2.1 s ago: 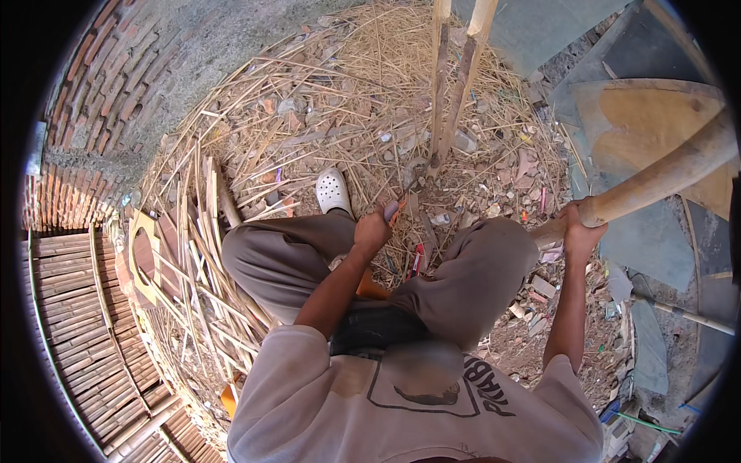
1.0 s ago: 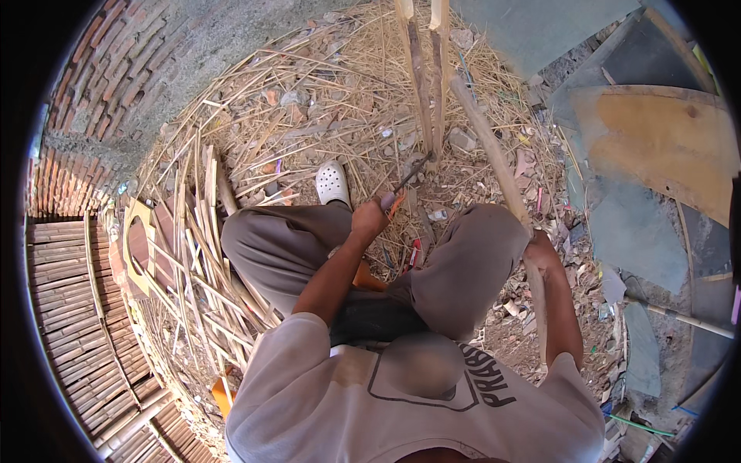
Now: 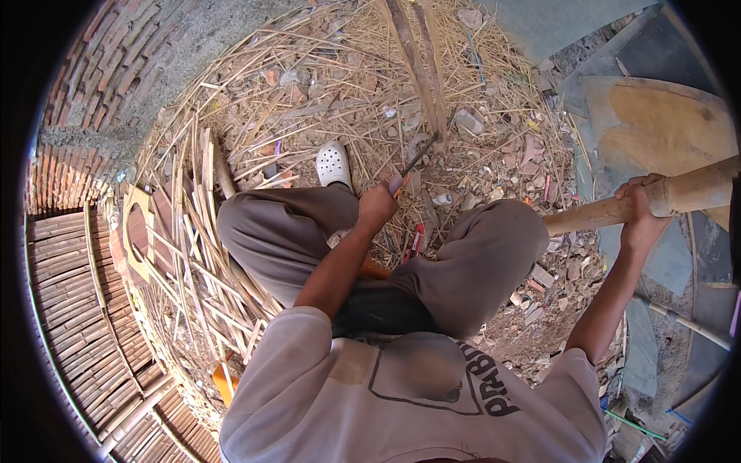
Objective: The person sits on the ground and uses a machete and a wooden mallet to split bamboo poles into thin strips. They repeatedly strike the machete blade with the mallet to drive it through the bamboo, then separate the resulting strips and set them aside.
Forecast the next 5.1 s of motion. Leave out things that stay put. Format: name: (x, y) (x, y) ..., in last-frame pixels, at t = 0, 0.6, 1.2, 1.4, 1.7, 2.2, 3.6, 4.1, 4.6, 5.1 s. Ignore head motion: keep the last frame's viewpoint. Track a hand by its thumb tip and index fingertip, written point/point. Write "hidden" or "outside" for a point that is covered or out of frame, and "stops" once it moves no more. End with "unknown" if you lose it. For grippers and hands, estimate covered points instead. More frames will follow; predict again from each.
machete with a pale wrapped handle: (410, 166) (418, 165) (419, 164) (418, 164) (415, 173) (428, 152) (435, 204) (439, 198) (411, 182) (396, 166)
long wooden mallet stick: (666, 197) (661, 184) (626, 182) (662, 194) (488, 174) (640, 218) hidden hidden hidden hidden
split bamboo strip: (409, 52) (426, 51) (406, 54) (417, 55) (327, 140) (307, 227) (319, 219) (308, 205) (417, 41) (279, 62)
split bamboo strip: (430, 52) (449, 51) (421, 55) (431, 55) (328, 190) (319, 244) (322, 236) (311, 223) (457, 56) (431, 52)
left hand: (391, 199)/(386, 190) (395, 198)/(391, 191) (398, 194)/(390, 190) (395, 194)/(392, 188) (407, 190)/(401, 185) (400, 204)/(398, 198) (437, 232)/(429, 234) (335, 196)/(336, 190) (441, 98)/(433, 71) (307, 58)/(335, 47)
right hand: (624, 184)/(634, 181) (616, 214)/(621, 206) (600, 215)/(602, 207) (614, 186)/(618, 182) (509, 256)/(513, 247) (576, 252)/(580, 253) (425, 211)/(419, 215) (438, 237)/(448, 232) (412, 209)/(420, 201) (399, 207)/(402, 208)

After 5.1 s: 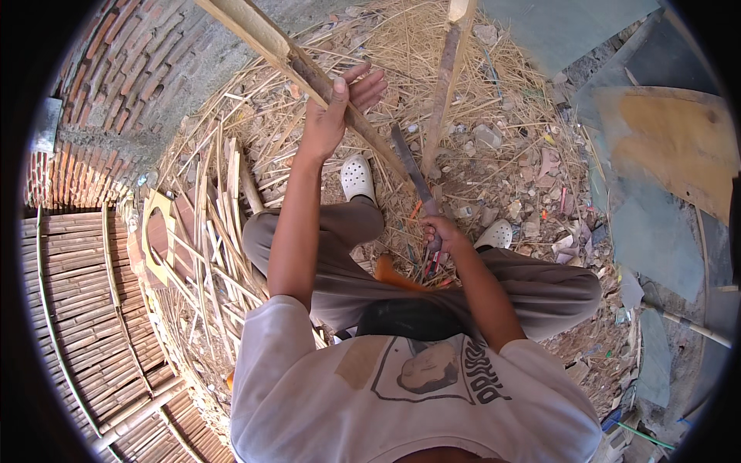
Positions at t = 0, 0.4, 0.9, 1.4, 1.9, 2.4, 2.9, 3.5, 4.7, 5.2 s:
machete with a pale wrapped handle: (417, 179) (431, 200) (444, 222) (438, 202) (451, 178) (483, 184) (511, 181) (516, 188) (488, 194) (495, 201)
split bamboo strip: (310, 79) (365, 84) (381, 71) (209, 88) (112, 290) hidden hidden hidden hidden hidden
split bamboo strip: (448, 69) (441, 75) (442, 75) (441, 88) (441, 88) (441, 88) (441, 88) (448, 88) (293, 278) (293, 286)
left hand: (338, 76)/(361, 65) (389, 86)/(392, 70) (404, 79)/(397, 58) (118, 52)/(158, 15) (66, 340)/(60, 315) (222, 258)/(221, 256) (458, 177)/(436, 173) (469, 176)/(463, 178) (262, 289)/(263, 296) (322, 265)/(319, 260)
right hand: (420, 220)/(423, 221) (430, 216)/(440, 211) (437, 243)/(443, 238) (448, 243)/(450, 242) (451, 227)/(453, 228) (468, 222)/(469, 224) (484, 222)/(488, 226) (490, 226)/(495, 230) (480, 224)/(481, 229) (492, 225)/(490, 235)

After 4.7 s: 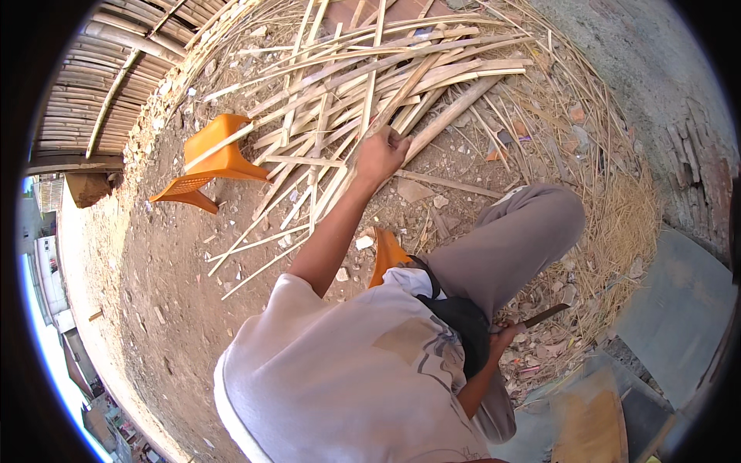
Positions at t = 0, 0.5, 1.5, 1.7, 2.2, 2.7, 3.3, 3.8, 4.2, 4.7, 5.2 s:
machete with a pale wrapped handle: (537, 318) (526, 321) (523, 316) (525, 317) (523, 315) (526, 316) (538, 338) (560, 362) (564, 361) (578, 435) outside
split bamboo strip: (434, 179) (411, 173) (461, 105) (461, 105) (461, 105) hidden hidden hidden hidden hidden hidden
hollow bamboo pole: (415, 117) (415, 117) (415, 117) (414, 119) (417, 157) (457, 151) (685, 270) (666, 360) (656, 292) (659, 382) (643, 375)
left hand: (403, 142)/(390, 143) (423, 184)/(425, 178) (408, 163)/(400, 143) (411, 167)/(403, 150) (440, 151)/(430, 157) (396, 134)/(400, 120) (645, 278)/(652, 274) (606, 380)/(616, 388) (692, 290)/(690, 274) (650, 386)/(657, 382) (653, 386)/(656, 377)
right hand: (510, 319)/(507, 322) (505, 325)/(497, 327) (499, 323)/(489, 325) (505, 325)/(494, 326) (507, 320)/(497, 320) (502, 312)/(501, 315) (513, 327)/(511, 332) (523, 345)/(522, 349) (523, 346)/(523, 349) (551, 419)/(547, 423) outside

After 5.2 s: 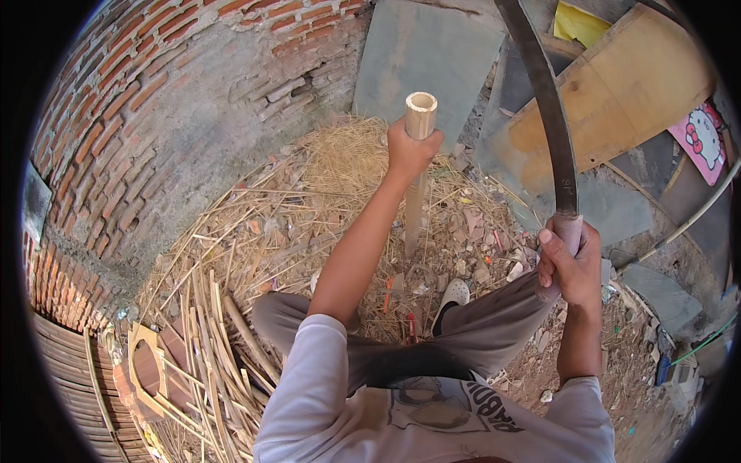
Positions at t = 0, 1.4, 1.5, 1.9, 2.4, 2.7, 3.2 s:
machete with a pale wrapped handle: (557, 139) (475, 146) (473, 144) (456, 148) (391, 145) (348, 144) (339, 140)
hollow bamboo pole: (417, 168) (427, 177) (426, 176) (416, 178) (401, 144) (390, 164) (407, 170)
left hand: (437, 133)/(428, 133) (414, 108)/(442, 124) (411, 109)/(440, 124) (397, 106)/(426, 123) (409, 235)/(384, 196) (349, 205)/(351, 218) (336, 176)/(321, 210)
right hand: (543, 229)/(550, 244) (493, 228)/(496, 229) (493, 228)/(496, 228) (470, 231)/(476, 231) (392, 189)/(379, 202) (546, 210)/(547, 207) (475, 351)/(481, 354)

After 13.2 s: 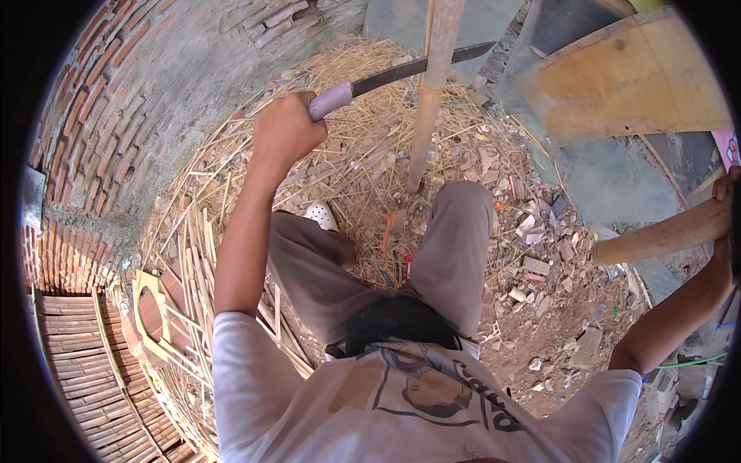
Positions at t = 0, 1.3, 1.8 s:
machete with a pale wrapped handle: (388, 76) (410, 131) (441, 154)
hollow bamboo pole: (433, 87) (404, 81) (438, 90)
left hand: (312, 122)/(316, 110) (430, 173)/(427, 179) (414, 184)/(389, 157)

